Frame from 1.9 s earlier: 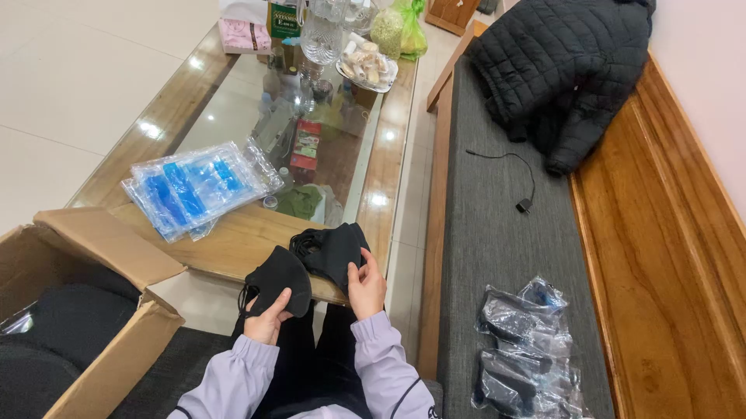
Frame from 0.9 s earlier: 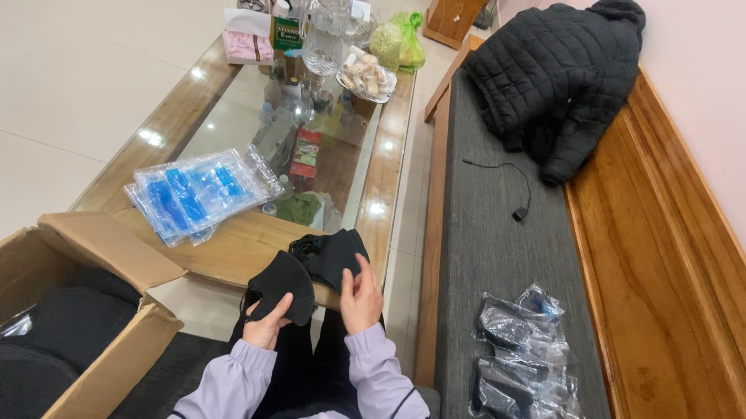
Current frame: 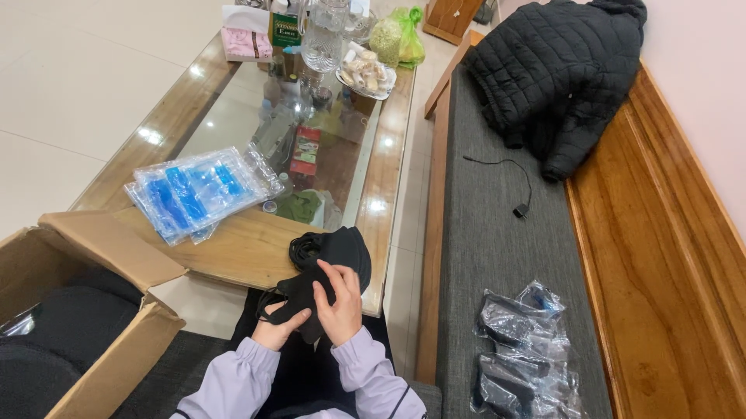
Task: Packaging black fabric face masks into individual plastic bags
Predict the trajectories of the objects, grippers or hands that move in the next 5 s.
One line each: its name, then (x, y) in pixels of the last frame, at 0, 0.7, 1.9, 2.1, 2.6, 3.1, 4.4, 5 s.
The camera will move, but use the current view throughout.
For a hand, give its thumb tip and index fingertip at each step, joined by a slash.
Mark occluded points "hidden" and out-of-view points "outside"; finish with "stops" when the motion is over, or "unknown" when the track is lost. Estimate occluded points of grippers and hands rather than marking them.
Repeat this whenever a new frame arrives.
black fabric face mask: (298, 292) (303, 285) (335, 249) (336, 253) stops
left hand: (308, 311)/(307, 312) (298, 301)/(297, 301) (293, 299)/(291, 289) (286, 296)/(279, 283) (287, 297)/(278, 281) (290, 297)/(287, 284) (299, 298)/(296, 293) (299, 303)/(294, 294)
right hand: (318, 283)/(319, 263) (310, 290)/(309, 282) (346, 261)/(351, 267) (352, 259)/(358, 261) (351, 260)/(359, 258) (352, 260)/(364, 249) (306, 289)/(308, 280) (320, 282)/(319, 275)

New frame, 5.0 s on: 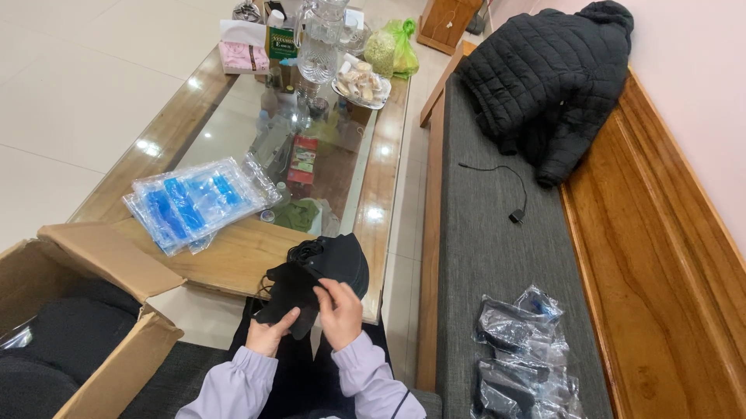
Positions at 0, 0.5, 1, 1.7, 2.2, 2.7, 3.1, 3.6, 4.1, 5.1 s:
stack of black face masks: (335, 260) (335, 260) (335, 260) (335, 260) (335, 260) (335, 260) (328, 265) (330, 271) (324, 278) (331, 285)
black fabric face mask: (295, 290) (334, 263) (335, 263) (338, 259) (338, 259) hidden hidden hidden hidden hidden
black fabric face mask: hidden (279, 294) (285, 295) (286, 294) (289, 291) (331, 264) (332, 263) hidden hidden hidden
left hand: (298, 311)/(293, 303) (287, 305)/(283, 291) (293, 306)/(285, 291) (290, 305)/(287, 289) (295, 304)/(297, 311) (295, 305)/(295, 301) (294, 304)/(295, 301) (295, 304)/(295, 300) (307, 286)/(296, 243) (318, 292)/(325, 266)
right hand: (318, 289)/(317, 282) (345, 270)/(351, 267) (346, 271)/(350, 259) (343, 276)/(350, 258) (308, 294)/(311, 285) (347, 270)/(355, 260) (348, 271)/(370, 253) (339, 276)/(361, 260) (320, 285)/(337, 262) (332, 294)/(338, 271)

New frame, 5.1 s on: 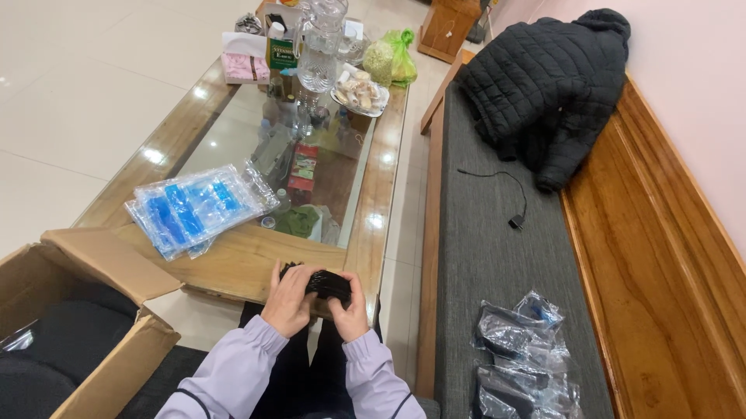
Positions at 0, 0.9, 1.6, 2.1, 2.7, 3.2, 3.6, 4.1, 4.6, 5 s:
stack of black face masks: (319, 283) (321, 284) (315, 283) (303, 293) (344, 269) stops
clear plastic bag with blue print: hidden hidden hidden hidden (204, 202) (210, 201) (209, 200) (227, 210) (265, 258) (266, 253)
left hand: (315, 296)/(322, 269) (305, 299)/(323, 273) (322, 301)/(278, 260) (297, 278)/(298, 276) (267, 243)/(255, 209) (241, 229)/(235, 216) (222, 225)/(220, 213) (242, 240)/(247, 234) (272, 292)/(282, 282) (294, 274)/(292, 272)
right hand: (329, 297)/(335, 274) (332, 300)/(336, 277) (325, 297)/(331, 280) (306, 301)/(320, 277) (346, 275)/(356, 268) stops

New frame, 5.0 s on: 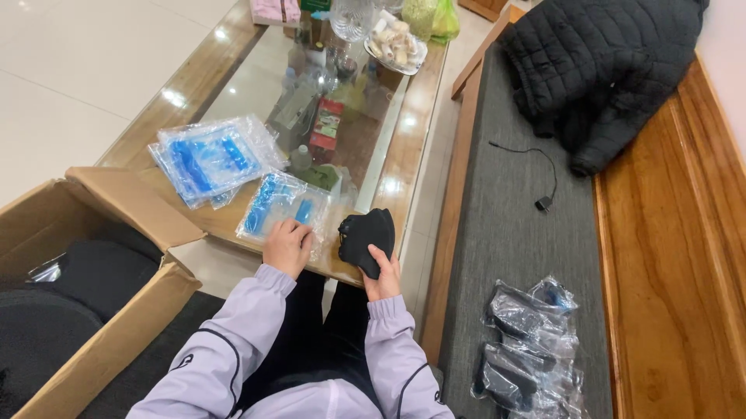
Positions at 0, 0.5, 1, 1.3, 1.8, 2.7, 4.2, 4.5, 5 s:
stack of black face masks: (367, 240) (335, 233) (335, 235) (339, 232) (327, 248) (317, 272) (391, 244) (408, 251) (419, 252)
clear plastic bag with blue print: (286, 212) (289, 205) (314, 199) (320, 202) (313, 231) (321, 267) (388, 241) (403, 251) (413, 254)
left hand: (311, 236)/(310, 233) (300, 224)/(299, 222) (316, 234)/(315, 233) (325, 242)/(325, 242) (314, 241)/(307, 229) (299, 251)/(312, 239) (323, 261)/(324, 236) (321, 256)/(319, 234) (313, 252)/(314, 232)
right hand: (367, 245)/(378, 239) (335, 238)/(347, 220) (329, 241)/(339, 220) (332, 227)/(342, 226) (336, 232)/(339, 231) (335, 277)/(337, 245) (402, 241)/(394, 240) (424, 248)/(413, 248) (424, 257)/(420, 252)

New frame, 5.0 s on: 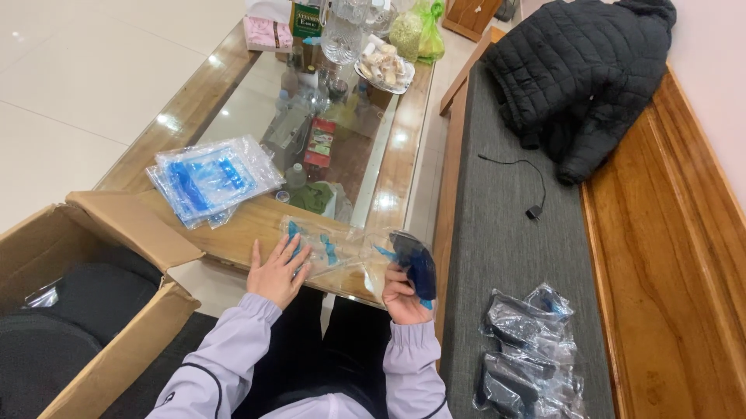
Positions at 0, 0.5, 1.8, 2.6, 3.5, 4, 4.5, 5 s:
stack of black face masks: (414, 264) (424, 273) (366, 266) (438, 287) outside outside outside hidden
clear plastic bag with blue print: (408, 265) (420, 275) (365, 265) (446, 282) outside outside outside hidden
clear plastic bag with blue print: (319, 247) (316, 250) (273, 233) (269, 230) (207, 148) (192, 177) (206, 167) (206, 167)
left hand: (310, 268)/(311, 249) (308, 264)/(309, 243) (348, 268)/(358, 243) (278, 272)/(288, 247) (216, 177)/(221, 141) (249, 217)/(235, 180) (278, 258)/(273, 225) outside
right hand: (419, 268)/(415, 264) (420, 269)/(424, 268) (365, 282)/(383, 265) (451, 293)/(472, 288) outside unknown

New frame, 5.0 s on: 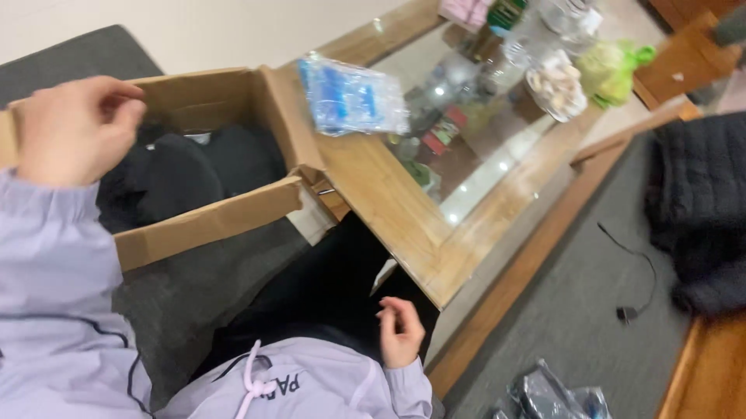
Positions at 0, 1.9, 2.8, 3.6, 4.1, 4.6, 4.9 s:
stack of black face masks: hidden hidden (424, 241) (421, 243) (411, 242) (398, 236) (395, 237)
left hand: (133, 105)/(139, 99) (198, 147)/(184, 144) (422, 252)/(453, 227) (410, 253)/(443, 226) (417, 253)/(412, 240) (407, 250)/(385, 230) (407, 248)/(381, 231)
right hand: (390, 307)/(383, 303) (393, 295)/(384, 290) (423, 259)/(440, 246) (420, 259)/(435, 242) (424, 253)/(443, 240) (415, 259)/(441, 243) (411, 258)/(427, 245)

